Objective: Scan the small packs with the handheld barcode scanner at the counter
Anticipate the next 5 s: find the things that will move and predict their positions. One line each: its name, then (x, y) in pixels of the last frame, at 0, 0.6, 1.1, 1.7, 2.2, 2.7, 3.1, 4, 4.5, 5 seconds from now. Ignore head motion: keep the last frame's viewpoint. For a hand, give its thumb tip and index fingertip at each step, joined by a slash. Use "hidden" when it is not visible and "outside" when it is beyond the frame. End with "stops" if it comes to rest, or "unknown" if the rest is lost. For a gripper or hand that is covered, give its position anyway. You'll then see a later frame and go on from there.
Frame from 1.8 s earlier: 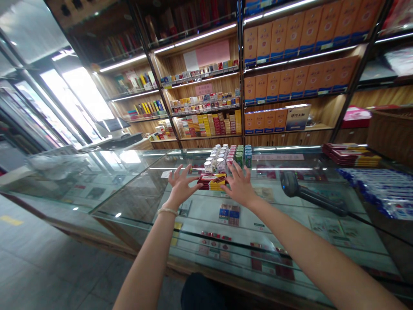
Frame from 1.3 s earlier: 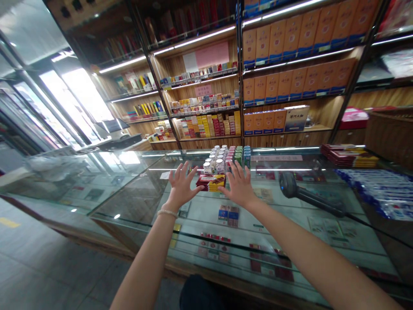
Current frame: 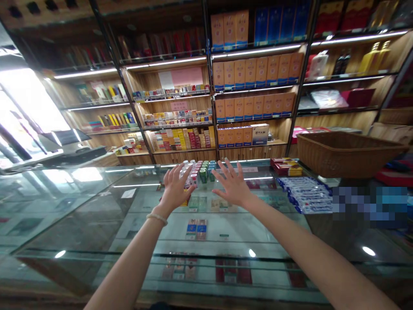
red and yellow snack pack: (284, 161) (284, 161) (284, 161) (284, 161) (284, 161) (284, 161) (284, 161) (284, 159) (283, 159) (273, 149)
left hand: (196, 184)/(191, 167) (240, 176)/(236, 160) (263, 170)/(258, 156) (275, 168)/(270, 156) (277, 166)/(271, 156) (282, 166)/(274, 158) (283, 166)/(274, 161) (281, 164)/(275, 168) (278, 164)/(274, 165) (266, 155)/(261, 156)
right hand: (212, 190)/(212, 171) (264, 177)/(264, 162) (285, 171)/(287, 157) (296, 165)/(300, 153) (294, 165)/(298, 154) (294, 167)/(298, 158) (293, 167)/(297, 160) (295, 166)/(297, 164) (295, 163)/(297, 162) (287, 153)/(287, 151)

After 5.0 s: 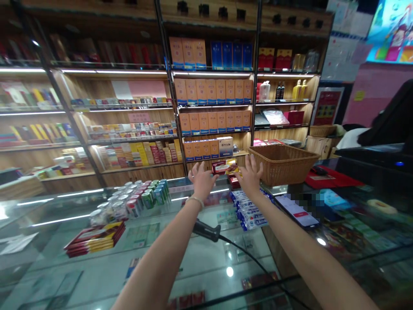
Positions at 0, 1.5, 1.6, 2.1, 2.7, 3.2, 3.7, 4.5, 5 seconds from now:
red and yellow snack pack: (225, 167) (186, 191) (186, 191) (188, 192) (183, 198) (177, 202) (179, 210) (188, 200) (188, 200)
left hand: (217, 174)/(213, 175) (170, 204)/(169, 201) (170, 205)/(169, 202) (175, 207)/(167, 193) (178, 211)/(173, 193) (176, 210)/(171, 195) (184, 214)/(177, 196) (183, 215)/(169, 188) (177, 212)/(173, 194)
right hand: (236, 171)/(237, 169) (194, 195)/(198, 195) (194, 195)/(198, 196) (194, 195)/(196, 197) (187, 202)/(190, 204) (172, 214)/(174, 211) (189, 212)/(190, 189) (196, 207)/(194, 191) (194, 207)/(192, 191)

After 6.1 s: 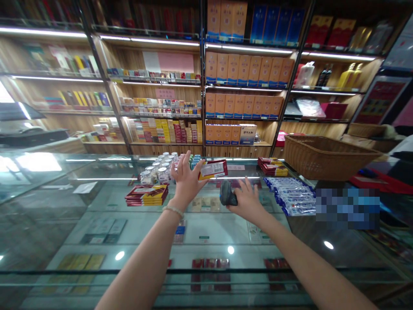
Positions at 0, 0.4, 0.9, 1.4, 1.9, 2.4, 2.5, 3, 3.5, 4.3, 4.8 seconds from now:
red and yellow snack pack: (214, 169) (212, 169) (211, 168) (211, 169) (211, 169) (211, 168) (212, 168) (214, 170) (222, 172) (225, 178) (220, 171)
black handheld barcode scanner: (230, 195) (250, 172) (236, 186) (235, 185) (235, 184) (237, 187) (235, 188) (233, 194) (244, 202) stops
right hand: (229, 207)/(233, 194) (243, 184)/(243, 176) (230, 197)/(233, 185) (230, 197)/(231, 185) (231, 195)/(233, 185) (235, 196)/(240, 185) (233, 199)/(238, 188) (231, 196)/(238, 182) (233, 184)/(233, 162) (232, 188)/(231, 171) (234, 187)/(236, 161)

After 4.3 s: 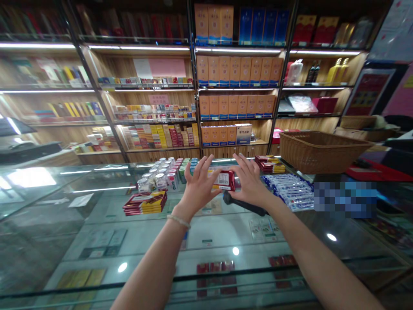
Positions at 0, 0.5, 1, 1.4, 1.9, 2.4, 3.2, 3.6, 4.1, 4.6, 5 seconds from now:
red and yellow snack pack: (223, 180) (217, 173) (231, 186) (228, 186) (225, 175) (226, 174) (222, 175) (222, 172) (200, 175) (165, 186) (145, 197)
left hand: (220, 191)/(220, 170) (217, 183)/(212, 166) (232, 195)/(227, 174) (229, 192)/(225, 172) (223, 188)/(213, 162) (216, 184)/(210, 165) (210, 185)/(204, 168) (209, 181)/(204, 163) (185, 186)/(180, 164) (147, 199)/(143, 178) (127, 211)/(125, 190)
right hand: (230, 190)/(228, 172) (232, 188)/(232, 162) (227, 192)/(226, 169) (229, 189)/(227, 170) (234, 182)/(235, 165) (236, 181)/(237, 165) (233, 180)/(236, 165) (233, 178)/(236, 162) (210, 186)/(216, 165) (174, 196)/(182, 175) (151, 206)/(163, 186)

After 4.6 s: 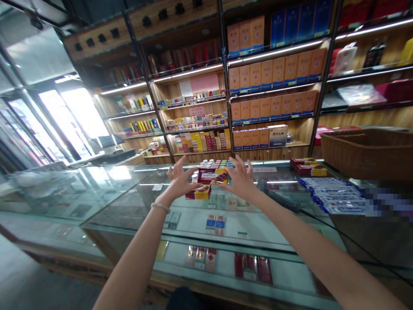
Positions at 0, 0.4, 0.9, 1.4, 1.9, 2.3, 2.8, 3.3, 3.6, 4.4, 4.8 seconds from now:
red and yellow snack pack: (213, 177) (200, 184) (197, 186) (199, 188) (199, 189) (198, 188) (198, 188) (198, 183) stops
left hand: (202, 185)/(198, 170) (190, 192)/(187, 178) (189, 194)/(187, 183) (191, 194)/(190, 186) (191, 193)/(188, 189) (192, 193)/(189, 190) (191, 193)/(189, 191) (194, 195)/(187, 179) (194, 194)/(189, 179) (208, 173)/(204, 159) (233, 168)/(229, 154)
right hand: (220, 183)/(224, 169) (205, 189)/(211, 177) (202, 191)/(208, 181) (203, 193)/(209, 184) (204, 194)/(212, 189) (206, 193)/(211, 189) (206, 193)/(211, 190) (205, 195)/(209, 180) (204, 195)/(207, 179) (224, 179)/(223, 164) (263, 174)/(261, 159)

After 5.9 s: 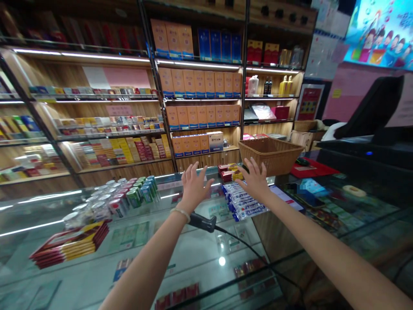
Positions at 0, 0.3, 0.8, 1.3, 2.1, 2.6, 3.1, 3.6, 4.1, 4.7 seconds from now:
red and yellow snack pack: (229, 168) (229, 168) (229, 168) (230, 170) (231, 170) (222, 167) (199, 163) (177, 178) (177, 188) (178, 188)
left hand: (211, 179)/(206, 167) (219, 175)/(213, 165) (225, 174)/(219, 166) (229, 178)/(221, 172) (228, 179)/(222, 178) (216, 173)/(212, 172) (189, 173)/(185, 169) (163, 191)/(159, 185) (163, 202)/(159, 196) (165, 204)/(158, 191)
right hand: (237, 178)/(237, 167) (236, 173)/(237, 164) (237, 175)/(239, 167) (236, 175)/(239, 168) (235, 175)/(241, 173) (230, 170)/(233, 168) (210, 168)/(212, 164) (191, 183)/(194, 180) (189, 192)/(193, 190) (191, 190)/(192, 192)

